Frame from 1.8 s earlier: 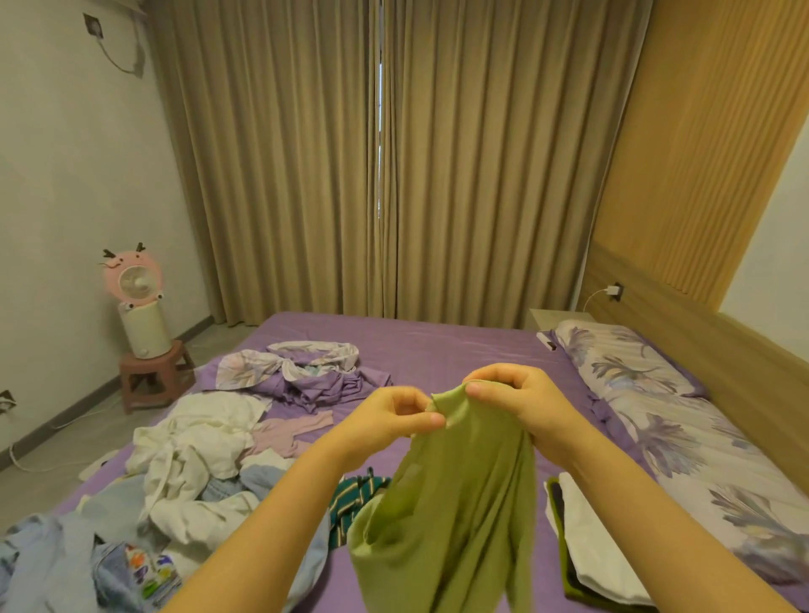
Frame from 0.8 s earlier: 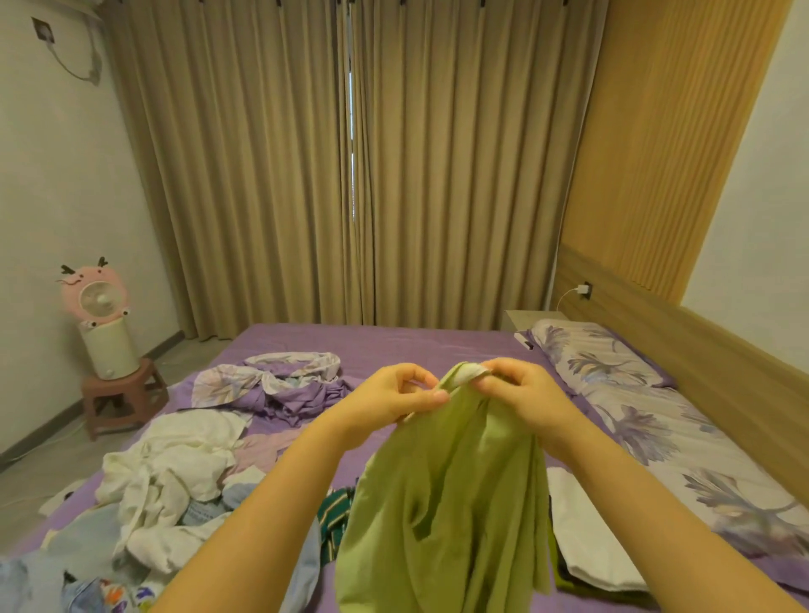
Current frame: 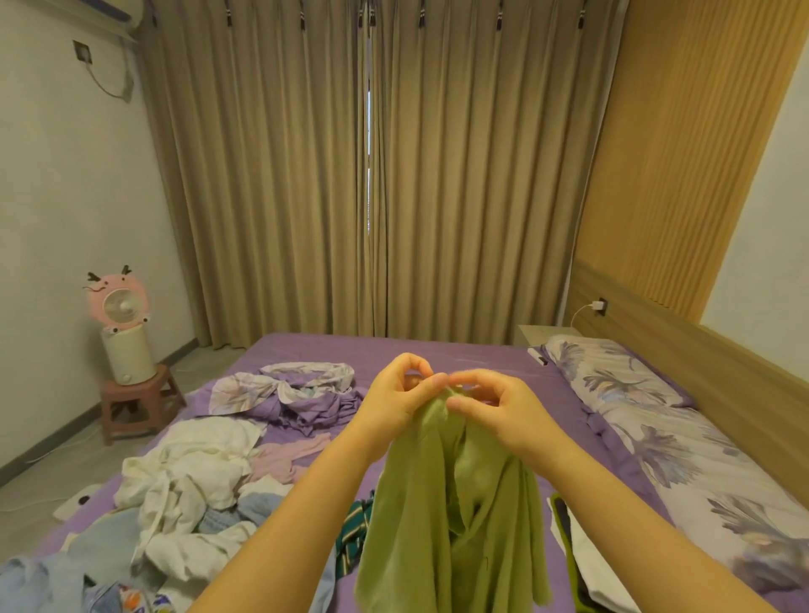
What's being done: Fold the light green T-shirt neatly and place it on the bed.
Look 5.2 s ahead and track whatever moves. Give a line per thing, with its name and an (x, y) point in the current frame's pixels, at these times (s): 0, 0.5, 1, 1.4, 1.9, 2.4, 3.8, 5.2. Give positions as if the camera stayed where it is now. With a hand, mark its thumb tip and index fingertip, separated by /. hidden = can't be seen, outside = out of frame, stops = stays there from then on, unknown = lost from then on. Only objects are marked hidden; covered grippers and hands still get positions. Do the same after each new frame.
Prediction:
light green T-shirt: (453, 512) (439, 512) (460, 521) (440, 557) outside outside outside (468, 596)
left hand: (446, 375)/(434, 377) (432, 425)/(432, 416) (405, 383)/(407, 381) (367, 369)/(369, 372) (355, 371)/(358, 379) (407, 550)/(408, 547) (387, 579)/(389, 578) (505, 557)/(506, 539)
right hand: (446, 400)/(442, 382) (458, 371)/(453, 373) (481, 382)/(481, 382) (536, 492)/(524, 452) (604, 452)/(594, 423) (691, 538)/(677, 531) (497, 598)/(493, 590) (542, 605)/(545, 600)

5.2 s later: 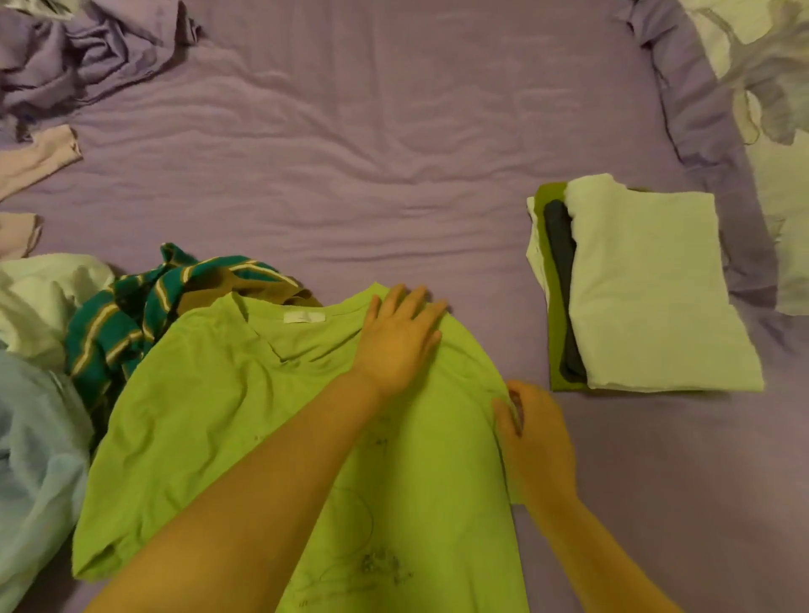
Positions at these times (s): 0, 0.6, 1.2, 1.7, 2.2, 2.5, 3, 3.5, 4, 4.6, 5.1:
light green T-shirt: (335, 506) (353, 503) (378, 509) (398, 465) (398, 465) (398, 465) (398, 465) (398, 465) (403, 490) (365, 482) (356, 475)
stack of folded clothes with white top: (647, 288) (647, 288) (647, 288) (620, 289) (605, 295) (605, 293) (648, 214) (657, 212) stops
left hand: (438, 331)/(443, 296) (477, 336)/(458, 334) (474, 329)/(479, 323) (586, 286)/(530, 284) (613, 250)/(564, 270) (614, 244)/(571, 242) (635, 199)/(603, 171) (569, 313)/(563, 294) (499, 306)/(500, 302) (433, 301)/(413, 282) (441, 267)/(442, 263)
right hand: (497, 400)/(504, 384) (536, 439)/(555, 404) (592, 421)/(608, 406) (691, 370)/(712, 375) (670, 262)/(672, 266) (653, 268)/(688, 232) (679, 188)/(744, 144) (610, 333)/(614, 310) (609, 368)/(621, 363) (607, 362)/(627, 350) (626, 335)/(622, 328)

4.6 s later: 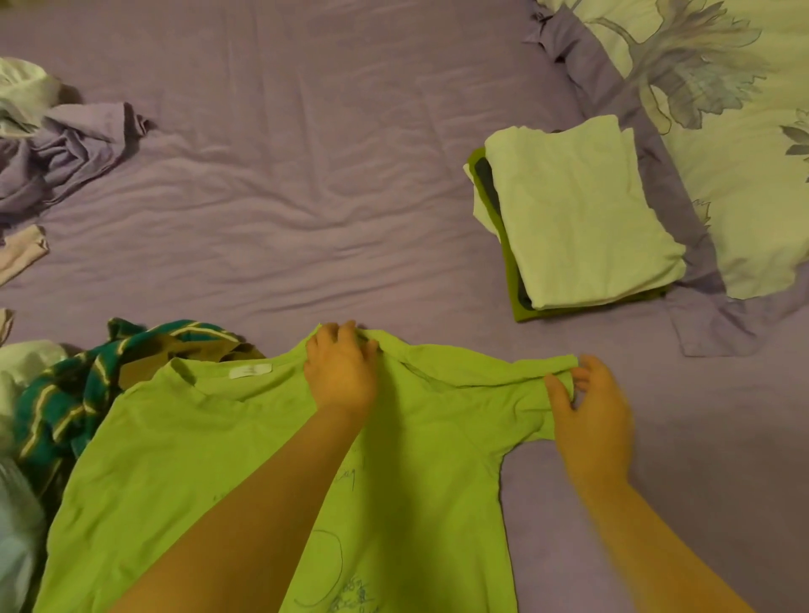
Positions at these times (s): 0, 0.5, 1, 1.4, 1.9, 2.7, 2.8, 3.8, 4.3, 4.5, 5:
light green T-shirt: (297, 537) (305, 529) (298, 559) (295, 557) (338, 479) (338, 479) (338, 479) (338, 479) (375, 480) (375, 497) (314, 529)
green striped garment with brown part: (120, 360) (120, 360) (120, 360) (120, 360) (120, 360) (125, 374) (138, 367) (63, 350) stops
light blue jeans with colorful patch: (15, 531) (15, 531) (15, 531) (15, 531) (15, 531) outside outside outside outside stops
left hand: (368, 337)/(350, 320) (374, 301)/(378, 297) (506, 457)/(492, 428) (494, 486)/(477, 426) (299, 566)/(293, 504) (30, 444)/(1, 403) (50, 430)/(22, 390) (0, 424)/outside (105, 562)/(107, 512) (88, 577)/(86, 557) outside
right hand: (550, 376)/(572, 360) (568, 344)/(567, 337) (543, 429)/(557, 405) (534, 450)/(527, 417) (377, 486)/(392, 438) (36, 418)/(48, 355) (53, 408)/(62, 347) (1, 425)/outside (168, 452)/(174, 427) (166, 435)/(178, 429) (91, 400)/(102, 395)

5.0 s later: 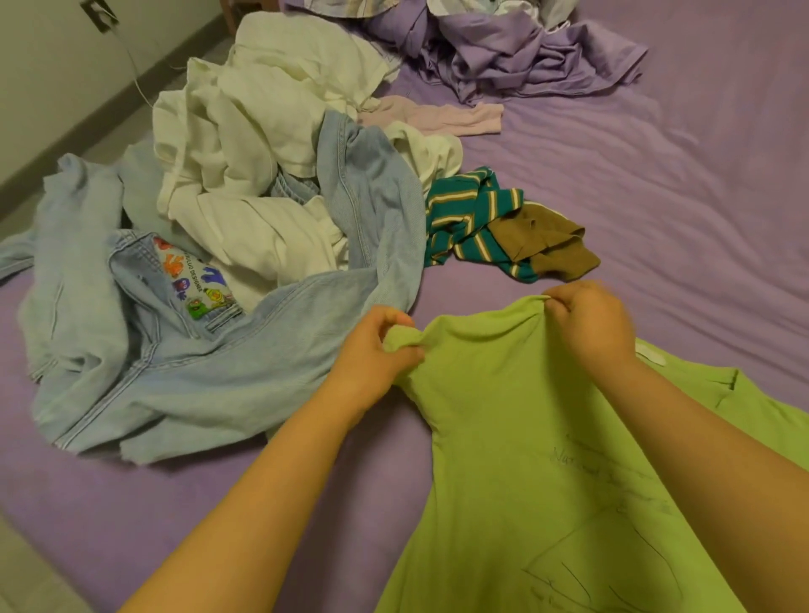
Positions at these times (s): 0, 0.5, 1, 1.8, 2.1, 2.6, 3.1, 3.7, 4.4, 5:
light green T-shirt: (607, 531) (600, 503) (595, 501) (616, 565) (616, 565) (607, 565) (603, 572) (592, 601) (564, 557) (573, 568)
left hand: (421, 350)/(414, 326) (412, 370)/(427, 357) (439, 313)/(416, 310) (425, 491)/(438, 445) outside/(400, 555) outside outside outside outside outside
right hand: (552, 297)/(543, 294) (465, 319)/(459, 304) (489, 302)/(485, 298) (471, 490)/(491, 448) (458, 557)/(470, 500) outside/(479, 568) outside/(417, 575) outside outside outside

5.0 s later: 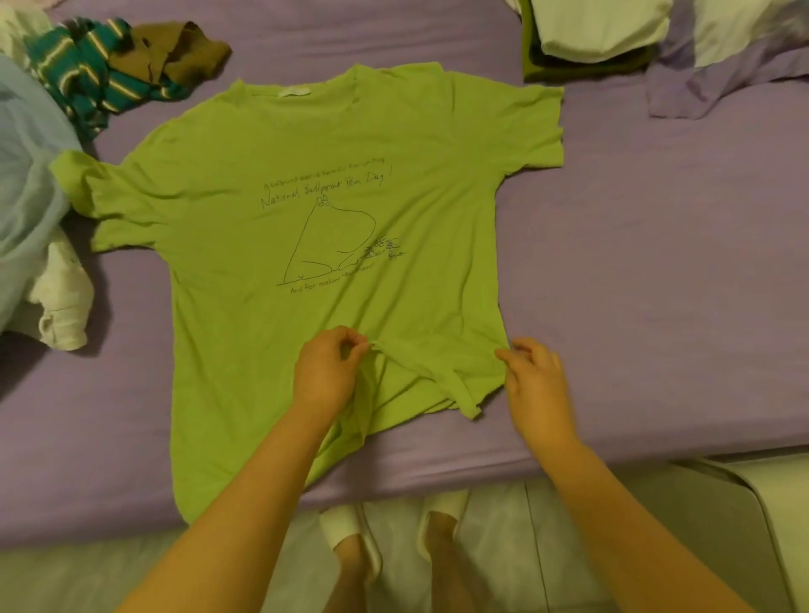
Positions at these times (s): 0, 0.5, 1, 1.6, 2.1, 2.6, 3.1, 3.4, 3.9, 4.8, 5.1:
light green T-shirt: (335, 265) (335, 268) (340, 283) (340, 278) (345, 275) (354, 273) (330, 287) (316, 301) (328, 291) (345, 271) (345, 271)
left hand: (365, 344)/(364, 343) (408, 376)/(397, 343) (493, 424)/(497, 416) (472, 434)/(488, 403) (366, 443)/(368, 395) (231, 476)/(175, 447) (171, 500)/(168, 511) (114, 512)/(129, 505) (119, 504)/(113, 493) (319, 405)/(316, 403) (340, 492)/(346, 454)
right hand: (508, 368)/(499, 352) (487, 377)/(489, 366) (600, 480)/(580, 462) (533, 435)/(530, 401) (475, 434)/(461, 383) (364, 487)/(331, 436) (342, 519)/(342, 458) (274, 542)/(293, 471) (311, 509)/(309, 492) (413, 414)/(398, 420) (401, 491)/(399, 469)

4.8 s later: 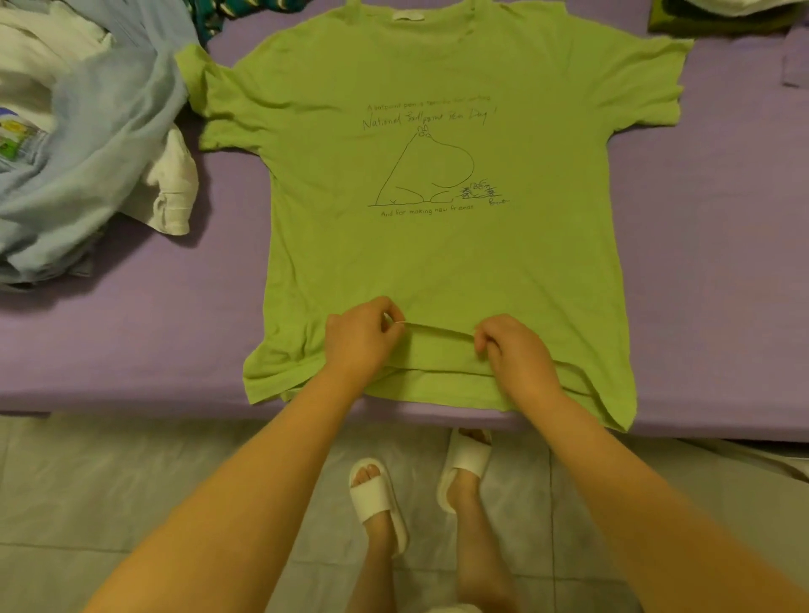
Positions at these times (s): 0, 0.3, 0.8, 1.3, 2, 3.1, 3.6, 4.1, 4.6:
light green T-shirt: (436, 202) (432, 204) (436, 207) (436, 206) (446, 207) (449, 213) (414, 210) stops
left hand: (402, 321)/(399, 319) (407, 409)/(414, 376) (400, 452)/(402, 444) (382, 352)/(387, 334) (325, 379)/(331, 366) (374, 353)/(386, 310) (462, 295)/(478, 250) (505, 170)/(510, 132) (563, 105)/(555, 73)
right hand: (492, 344)/(477, 347) (465, 417)/(464, 397) (496, 459)/(501, 453) (605, 421)/(591, 389) (402, 422)/(388, 402) (452, 350)/(443, 302) (534, 308)/(540, 256) (586, 197)/(588, 169) (626, 108)/(642, 83)

